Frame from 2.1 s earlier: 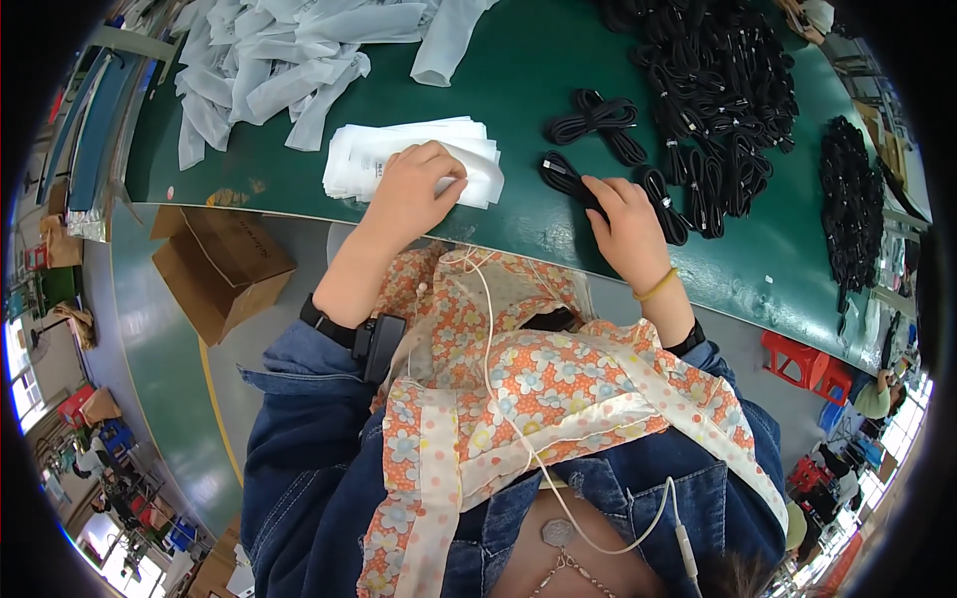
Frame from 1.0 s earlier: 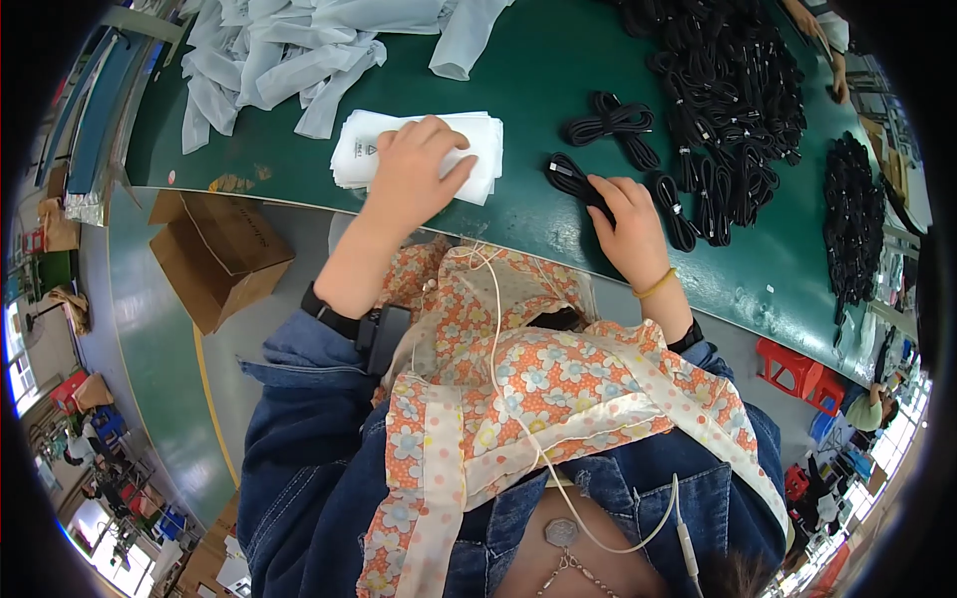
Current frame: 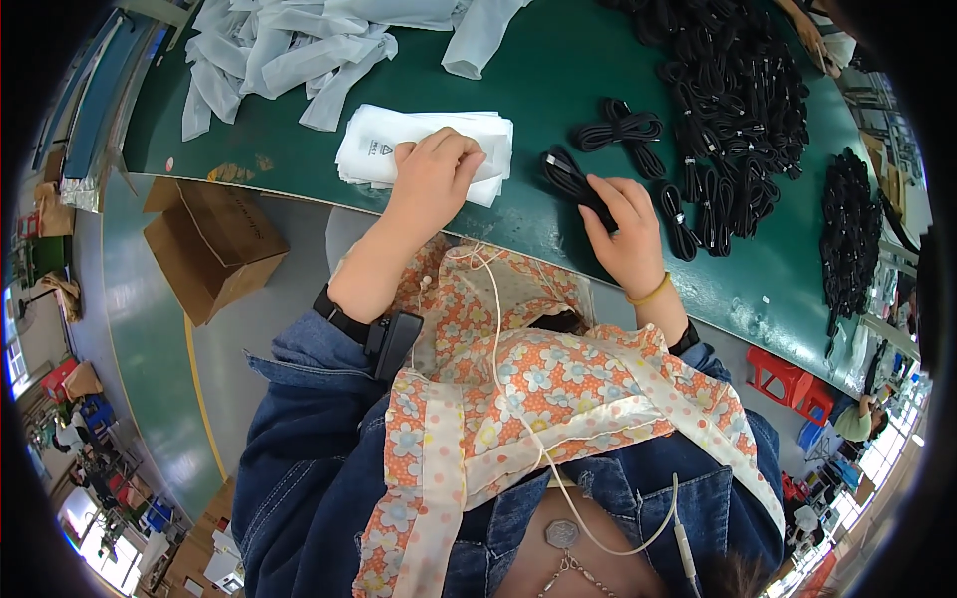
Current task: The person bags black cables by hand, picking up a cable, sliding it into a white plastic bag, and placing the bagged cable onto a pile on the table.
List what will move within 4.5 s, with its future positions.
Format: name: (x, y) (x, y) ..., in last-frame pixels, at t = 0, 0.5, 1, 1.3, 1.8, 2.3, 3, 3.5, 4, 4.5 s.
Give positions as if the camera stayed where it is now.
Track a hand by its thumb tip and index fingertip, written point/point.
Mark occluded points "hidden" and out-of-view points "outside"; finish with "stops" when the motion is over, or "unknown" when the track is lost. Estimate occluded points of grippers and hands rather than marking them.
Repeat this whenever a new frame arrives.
coiled black cable: (577, 184) (538, 172) (543, 185) (537, 183) (590, 181) (595, 195) (536, 181) (548, 189) (561, 191) (548, 221)
white plastic bag: (428, 148) (424, 149) (425, 149) (425, 149) (427, 149) (428, 150) (434, 157) (455, 147) (527, 196) (545, 215)
left hand: (478, 161)/(472, 160) (477, 162)/(471, 162) (478, 161)/(474, 161) (477, 162)/(473, 162) (475, 163)/(469, 162) (477, 167)/(470, 167) (485, 170)/(479, 170) (500, 180)/(498, 172) (521, 143)/(536, 157) (516, 163)/(523, 179)
right hand: (587, 210)/(587, 179) (556, 203)/(548, 174) (564, 186)/(545, 177) (549, 202)/(547, 180) (596, 192)/(604, 158) (597, 211)/(597, 174) (562, 196)/(541, 168) (562, 214)/(564, 174) (568, 214)/(586, 180) (592, 237)/(593, 230)

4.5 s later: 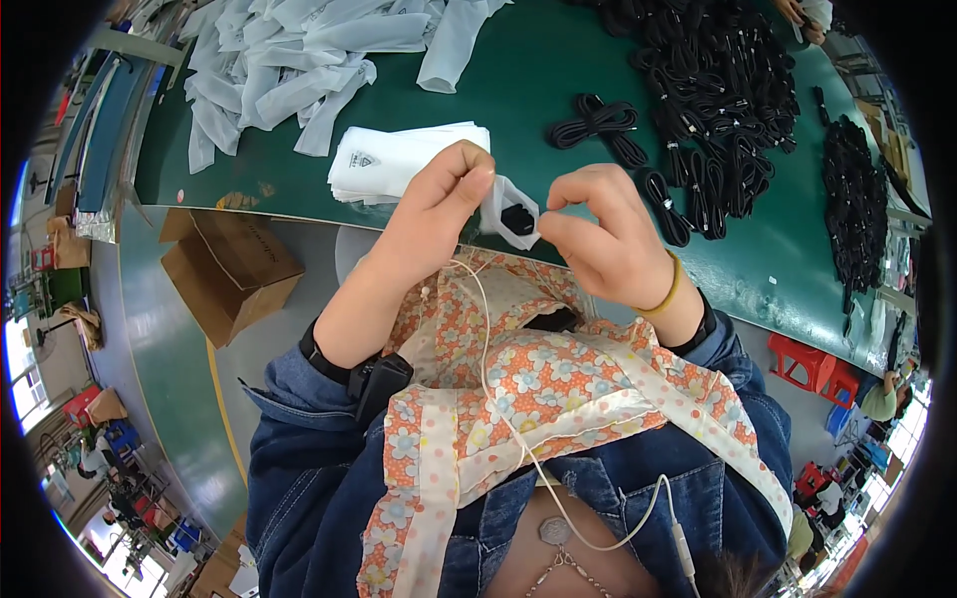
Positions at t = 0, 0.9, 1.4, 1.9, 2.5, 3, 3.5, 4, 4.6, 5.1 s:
coiled black cable: (592, 123) (562, 146) (546, 180) (543, 177) (511, 182) (525, 182) hidden hidden hidden hidden
coiled black cable: (616, 138) (616, 138) (616, 138) (616, 138) (616, 138) (616, 138) (616, 138) (559, 139) (562, 164) (515, 171)
white plastic bag: (505, 212) (398, 47) (398, 47) (398, 47) (398, 47) (398, 47) hidden hidden hidden hidden
white plastic bag: (404, 158) (406, 164) (407, 162) (409, 163) (409, 167) (438, 182) (383, 34) (363, 59) stops
left hand: (482, 169)/(493, 183) (464, 186)/(455, 179) (454, 175)/(448, 169) (446, 168)/(439, 165) (459, 174)/(451, 169) (500, 179)/(497, 172) outside (462, 178)/(454, 174) (458, 169)/(451, 166) (459, 166)/(452, 167)
right hand: (563, 230)/(558, 222) (584, 158)/(572, 130) (562, 200)/(561, 167) (557, 201)/(559, 168) (525, 201)/(520, 166) (521, 208)/(525, 161) (618, 133)/(628, 98) (582, 173)/(580, 138) (566, 182)/(574, 135) (541, 194)/(537, 159)

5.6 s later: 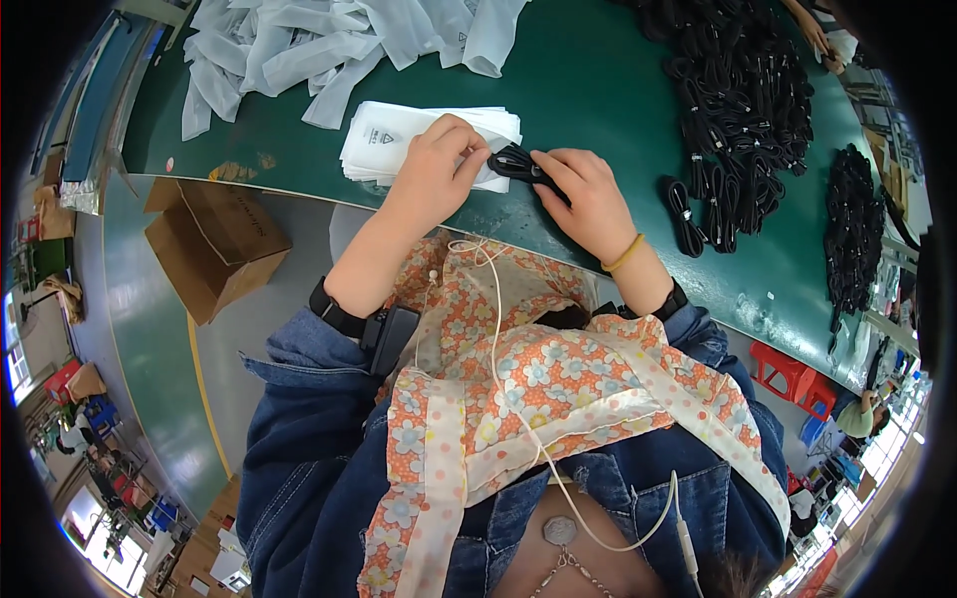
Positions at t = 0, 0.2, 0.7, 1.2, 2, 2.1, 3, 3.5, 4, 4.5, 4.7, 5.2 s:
coiled black cable: (683, 215) (683, 215) (683, 215) (683, 215) (683, 215) (683, 215) (656, 197) (573, 183) (570, 183) (563, 171) (560, 166) (552, 159)
white plastic bag: (431, 144) (433, 144) (429, 143) (425, 142) (437, 118) (474, 113) (401, 25) stops
left hand: (484, 153)/(476, 150) (484, 157)/(478, 154) (476, 151)/(468, 151) (482, 145)/(471, 143) (488, 152)/(480, 147) (510, 162)/(503, 156) (433, 83)/(424, 77) (479, 167)/(472, 161) (472, 152)/(466, 151) (484, 160)/(477, 155) stops
right hand: (544, 190)/(536, 157) (552, 190)/(547, 156) (551, 184)/(546, 157) (544, 191)/(541, 155) (530, 199)/(529, 160) (528, 185)/(539, 146) (660, 203)/(669, 180) (579, 206)/(586, 171) (577, 201)/(584, 170) unknown

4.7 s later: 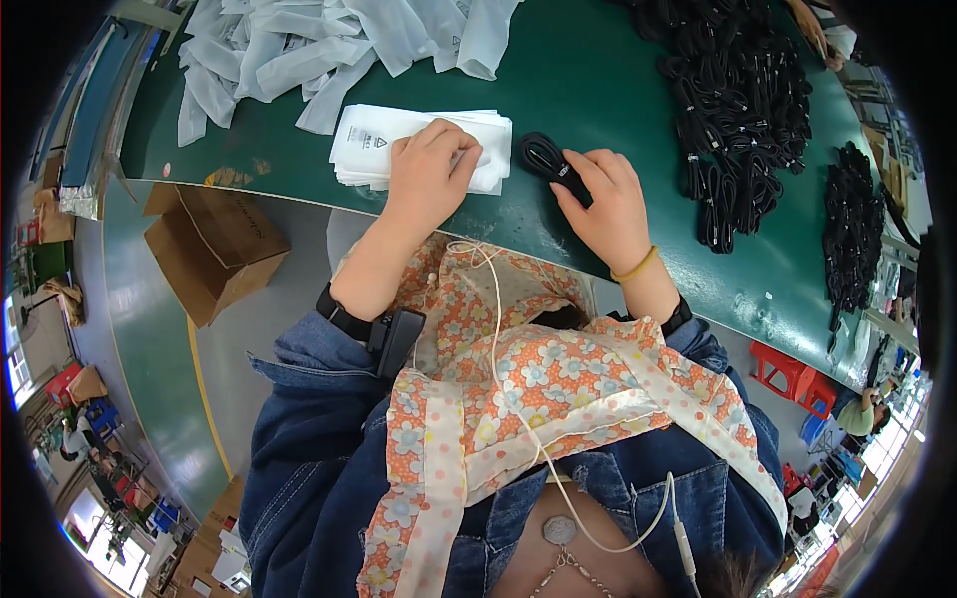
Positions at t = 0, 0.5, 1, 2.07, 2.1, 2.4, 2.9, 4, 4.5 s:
coiled black cable: (556, 167) (548, 161) (556, 168) (529, 187) (529, 186) (546, 166) (540, 186) hidden hidden
coiled black cable: (691, 172) (691, 172) (691, 172) (691, 172) (691, 172) (691, 172) (691, 172) (680, 166) (578, 154)
white plastic bag: (422, 147) (424, 146) (422, 146) (422, 138) (428, 134) (458, 130) (522, 197) hidden hidden
left hand: (478, 158)/(470, 155) (481, 161)/(474, 158) (475, 152)/(465, 153) (486, 163)/(481, 160) (489, 165)/(484, 161) (504, 158)/(499, 153) (516, 153)/(522, 158) outside (466, 158)/(458, 150)
right hand: (562, 186)/(569, 155) (554, 180)/(562, 147) (561, 186)/(568, 155) (536, 200)/(532, 161) (535, 199)/(531, 160) (537, 182)/(550, 147) (564, 197)/(576, 180) (681, 173)/(687, 153) (585, 181)/(593, 158)

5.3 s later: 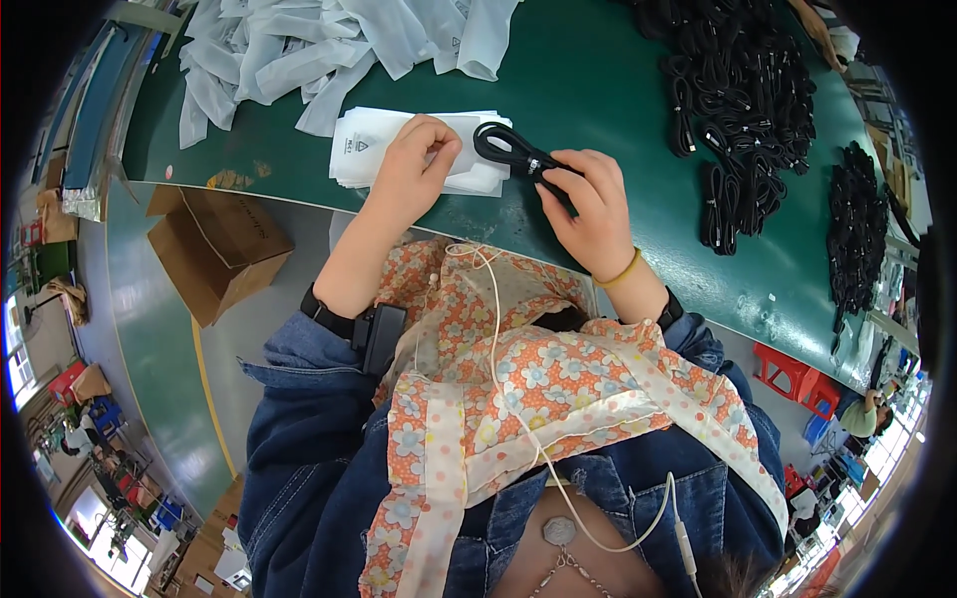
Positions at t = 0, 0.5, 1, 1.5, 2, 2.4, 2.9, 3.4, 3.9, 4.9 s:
coiled black cable: (528, 163) (516, 168) (511, 172) (543, 161) hidden hidden hidden hidden hidden hidden
coiled black cable: (680, 117) (680, 117) (680, 117) (680, 117) (680, 117) (682, 100) (600, 145) (544, 166) (533, 170) (542, 153)
white plastic bag: (417, 151) (417, 149) (412, 151) (518, 172) (583, 213) outside (429, 19) (429, 19) (429, 19) hidden
left hand: (455, 146)/(449, 144) (451, 142)/(447, 142) (458, 160)/(453, 153) (528, 180)/(522, 170) (548, 204)/(541, 203) outside (473, 161)/(466, 156) (463, 150)/(458, 149) (465, 148)/(459, 146) (487, 150)/(481, 142)
right hand: (544, 189)/(549, 174) (533, 196)/(534, 182) (539, 204)/(528, 178) (542, 189)/(553, 162) (627, 227)/(629, 215) (678, 126)/(687, 111) (598, 176)/(609, 166) (567, 203)/(569, 193) (561, 212)/(550, 202) (556, 182)/(564, 142)

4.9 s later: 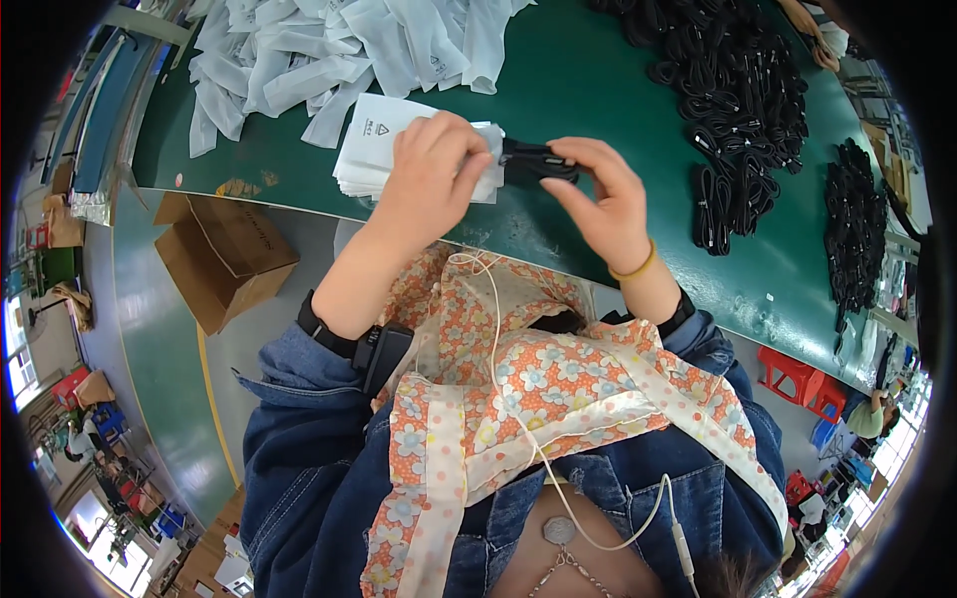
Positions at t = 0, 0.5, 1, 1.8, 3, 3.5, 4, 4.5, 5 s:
coiled black cable: (532, 161) (541, 175) (554, 162) hidden hidden hidden hidden hidden hidden
coiled black cable: (701, 206) (701, 206) (701, 206) hidden (532, 179) (524, 185) (535, 182) (558, 173) (534, 169)
white plastic bag: (422, 145) (454, 148) (527, 158) (459, 63) (388, 56) stops
white plastic bag: hidden hidden (423, 157) (423, 157) (417, 160) (418, 160) (438, 152) (467, 127) (508, 189)
left hand: (480, 159)/(474, 152) (503, 170)/(500, 162) (530, 176)/(522, 165) (403, 11)/(412, 9) (465, 169)/(458, 167) (470, 170)/(463, 166) (500, 179)/(492, 172) (519, 175)/(514, 165) (499, 153)/(505, 165)
right hand: (547, 188)/(552, 150) (557, 169)/(547, 162) (531, 185)/(553, 146) (652, 153)/(658, 129) (555, 207)/(555, 171) (544, 210)/(539, 174) (547, 193)/(548, 168) (562, 157)/(558, 150) (565, 193)/(563, 183)

